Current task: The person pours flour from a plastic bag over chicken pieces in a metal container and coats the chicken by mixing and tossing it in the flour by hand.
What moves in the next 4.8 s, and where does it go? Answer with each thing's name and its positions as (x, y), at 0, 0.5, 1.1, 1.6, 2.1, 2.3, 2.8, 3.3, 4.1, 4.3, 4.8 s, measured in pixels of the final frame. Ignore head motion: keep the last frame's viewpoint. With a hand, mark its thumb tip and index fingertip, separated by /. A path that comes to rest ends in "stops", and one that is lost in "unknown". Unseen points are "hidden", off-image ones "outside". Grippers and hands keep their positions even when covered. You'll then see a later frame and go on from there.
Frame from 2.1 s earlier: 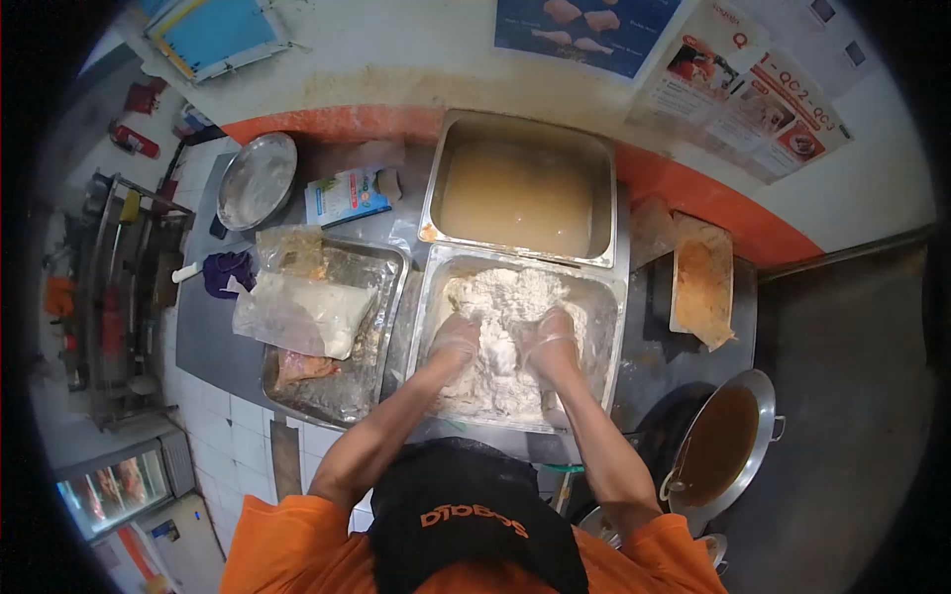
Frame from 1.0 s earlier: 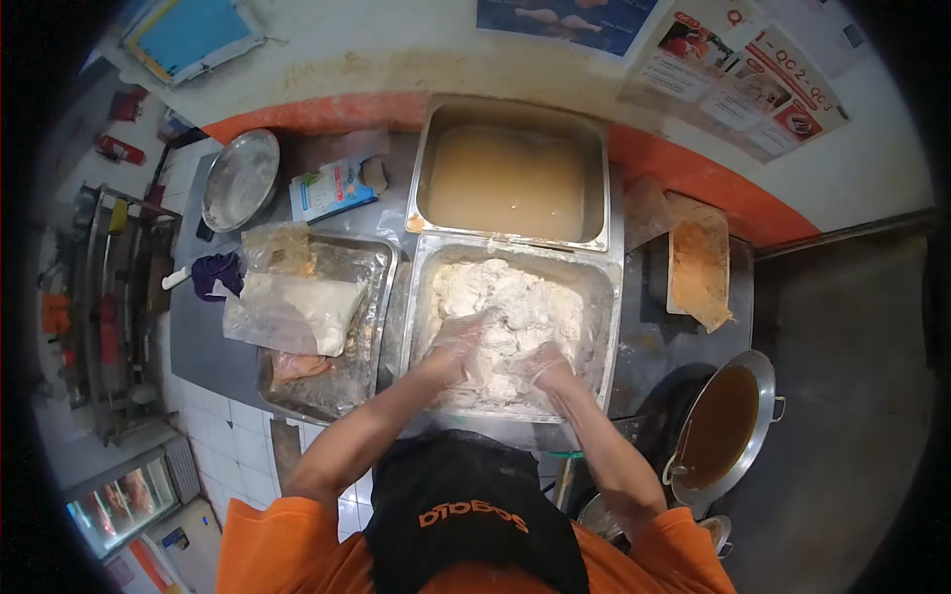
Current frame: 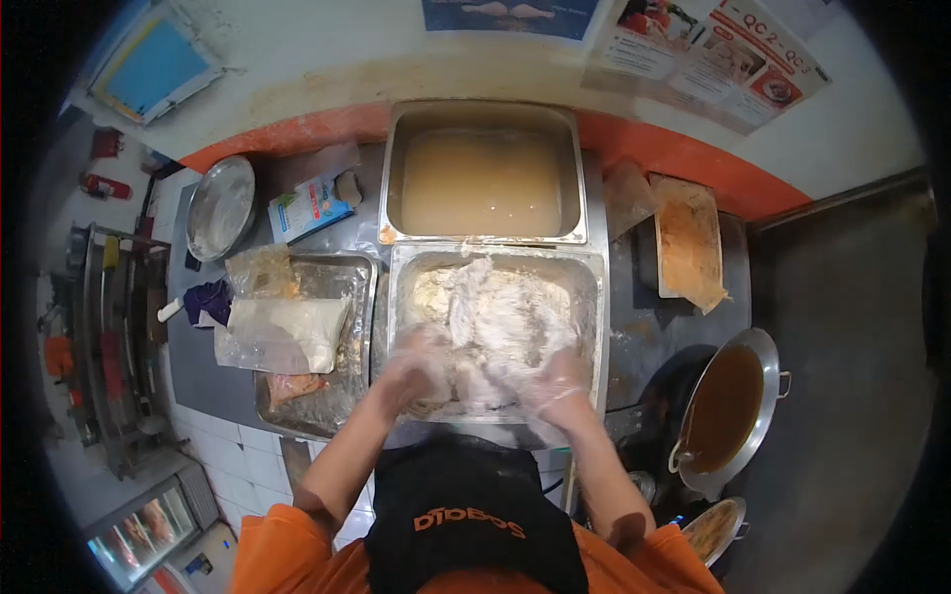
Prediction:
left hand: (446, 336)/(454, 338) (476, 281)/(465, 278) (459, 342)/(459, 315) (442, 320)/(437, 290) (436, 348)/(447, 335) (453, 359)/(456, 346) (453, 332)/(465, 335) (465, 309)/(488, 316) (463, 353)/(471, 310) (491, 328)/(494, 308) (475, 309)/(471, 280)
right hand: (503, 366)/(541, 328) (507, 301)/(506, 304) (481, 324)/(488, 320) (532, 352)/(545, 335) (513, 379)/(537, 360) (518, 365)/(537, 347) (532, 345)/(533, 331) (495, 337)/(508, 324) (546, 359)/(557, 343) (538, 352)/(551, 340) (528, 344)/(533, 328)

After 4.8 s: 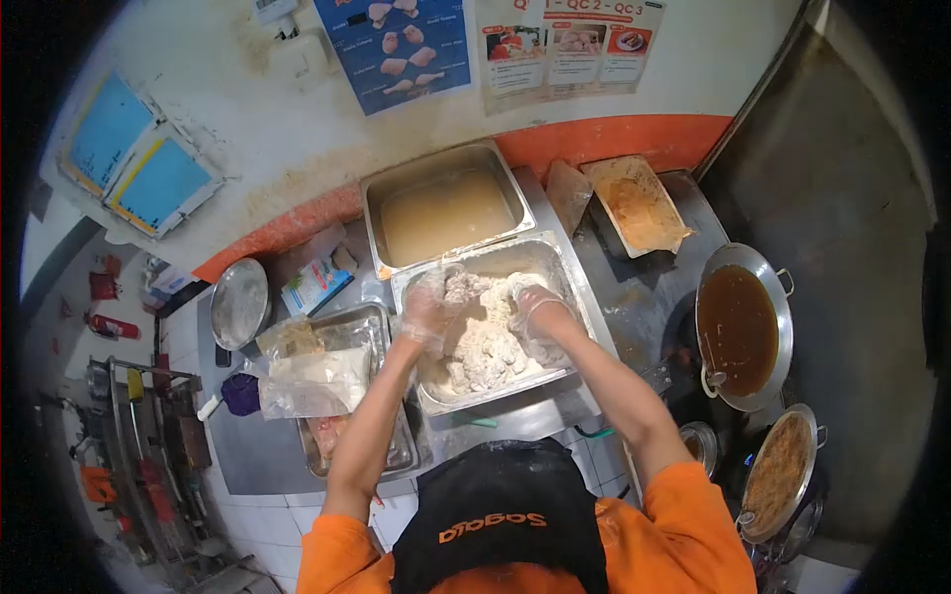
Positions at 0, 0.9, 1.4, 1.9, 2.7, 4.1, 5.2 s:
flour-coated chicken piece: (523, 291) (520, 274) (737, 290) (738, 287) hidden hidden hidden
flour-coated chicken piece: hidden hidden hidden hidden (522, 287) (740, 324) hidden
left hand: (464, 297)/(453, 278) (451, 318)/(445, 281) (444, 341)/(455, 302) (458, 340)/(452, 320) (457, 309)/(456, 288) (461, 354)/(456, 325) (428, 286)/(437, 280)
right hand: (524, 325)/(524, 312) (517, 291)/(519, 282) (735, 286)/(737, 277) (739, 257)/(741, 246) (526, 305)/(527, 297) (738, 324)/(743, 316) (527, 315)/(520, 292)

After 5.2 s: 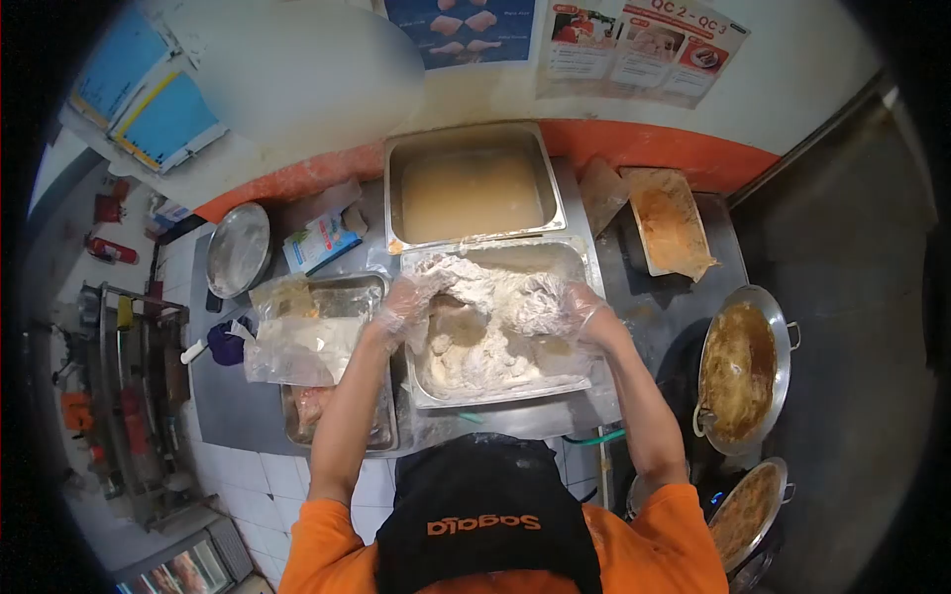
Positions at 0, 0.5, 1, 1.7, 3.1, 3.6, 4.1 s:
flour-coated chicken piece: (530, 303) (548, 291) (759, 347) hidden hidden hidden hidden
flour-coated chicken piece: hidden hidden hidden hidden (508, 314) (742, 348) (753, 360)
left hand: (443, 276)/(453, 270) (467, 292)/(472, 277) (459, 310)/(456, 292) (462, 311)/(446, 305) (487, 313)/(488, 274) (456, 345)/(458, 321) (452, 354)/(451, 341)
right hand: (542, 326)/(538, 299) (544, 307)/(543, 281) (766, 346)/(769, 336) (730, 269)/(730, 253) (514, 332)/(519, 309) (737, 339)/(742, 329) (756, 345)/(766, 335)

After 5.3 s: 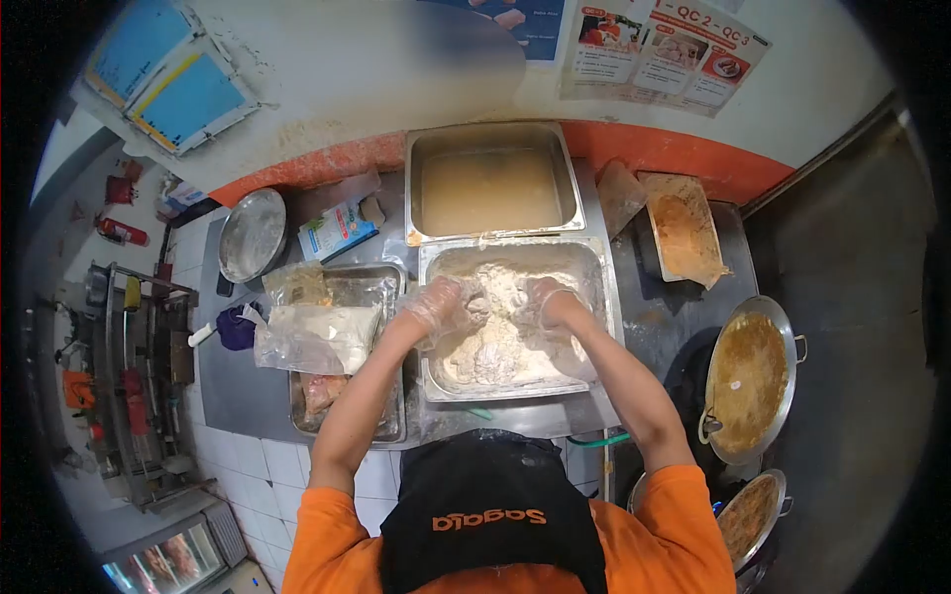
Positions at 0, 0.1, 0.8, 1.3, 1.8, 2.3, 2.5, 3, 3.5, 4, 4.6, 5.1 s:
flour-coated chicken piece: (517, 301) (530, 296) (536, 298) (597, 298) (772, 361) hidden hidden hidden hidden hidden hidden hidden
left hand: (469, 317)/(463, 304) (473, 308)/(470, 292) (505, 299)/(497, 268) (500, 289)/(494, 258) (483, 316)/(490, 294) (467, 315)/(468, 287) (465, 311)/(461, 285) (484, 291)/(492, 302) (478, 295)/(473, 301) (492, 294)/(489, 289) (486, 306)/(469, 277) (478, 287)/(467, 259)
right hand: (530, 314)/(527, 289) (538, 310)/(533, 283) (539, 310)/(541, 290) (599, 308)/(602, 288) (776, 355)/(776, 348) (785, 304)/(786, 301) (665, 277)/(659, 260) (489, 334)/(490, 307) (515, 329)/(531, 300) (515, 328)/(531, 317) (537, 300)/(551, 292) (541, 313)/(532, 278)

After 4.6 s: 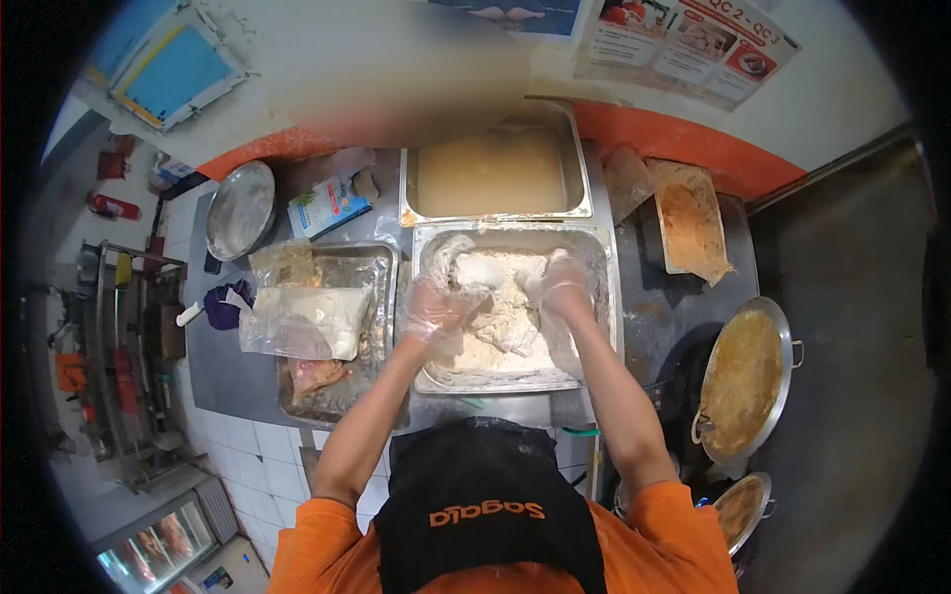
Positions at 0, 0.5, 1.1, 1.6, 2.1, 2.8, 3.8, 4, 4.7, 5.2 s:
flour-coated chicken piece: (532, 279) (535, 289) (563, 289) (760, 344) (765, 394) hidden hidden hidden hidden hidden
flour-coated chicken piece: hidden hidden hidden hidden hidden (485, 309) (579, 313) (703, 331) (752, 352) hidden
flour-coated chicken piece: (470, 270) (469, 264) (503, 281) hidden hidden (450, 270) (538, 283) (499, 268) hidden hidden
left hand: (483, 296)/(466, 263) (476, 277)/(465, 245) (490, 309)/(488, 261) (468, 323)/(472, 291) (461, 313)/(456, 287) (430, 300)/(419, 276) (546, 302)/(547, 241) (503, 296)/(512, 255) (493, 355)/(484, 329) (473, 320)/(464, 299)
right hand: (537, 288)/(551, 280) (541, 305)/(534, 268) (576, 301)/(572, 284) (761, 368)/(774, 358) (777, 380)/(780, 385) (493, 318)/(496, 302) (579, 328)/(592, 296) (688, 336)/(695, 317) (759, 349)/(773, 344) (580, 313)/(582, 280)

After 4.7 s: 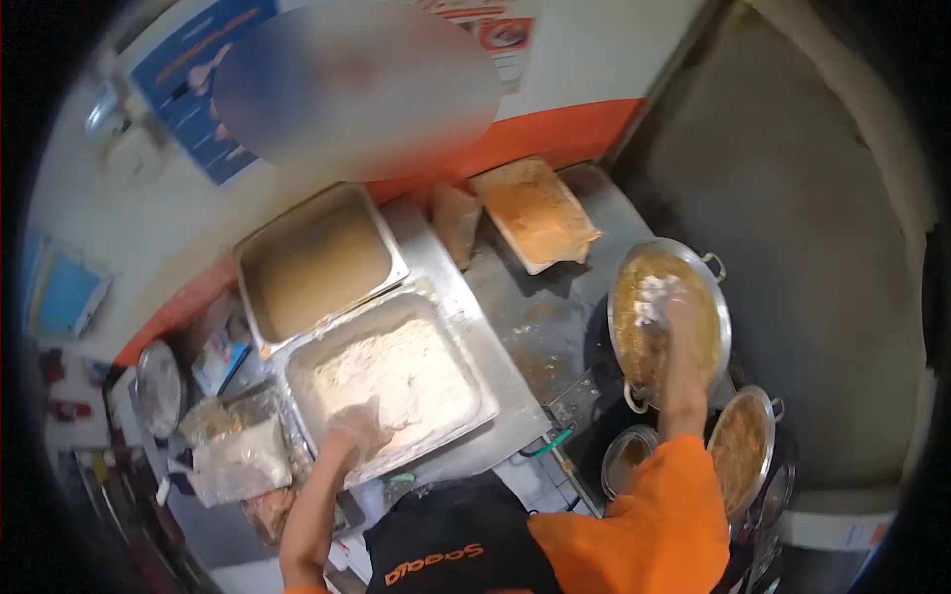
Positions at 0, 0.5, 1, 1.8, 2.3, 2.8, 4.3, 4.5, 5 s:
left hand: (387, 433)/(372, 413) (353, 412)/(340, 397) (347, 427)/(344, 400) (314, 428)/(303, 404) (320, 426)/(310, 402) (315, 424)/(306, 408) (343, 415)/(324, 396) (347, 398)/(330, 376) (354, 392)/(350, 390)
right hand: (655, 293)/(669, 279) (420, 370)/(411, 340) (428, 377)/(431, 359) (369, 402)/(357, 369) (350, 394)/(360, 372) (357, 380)/(368, 364) (696, 320)/(701, 309) (525, 328)/(520, 309) (401, 364)/(400, 357)

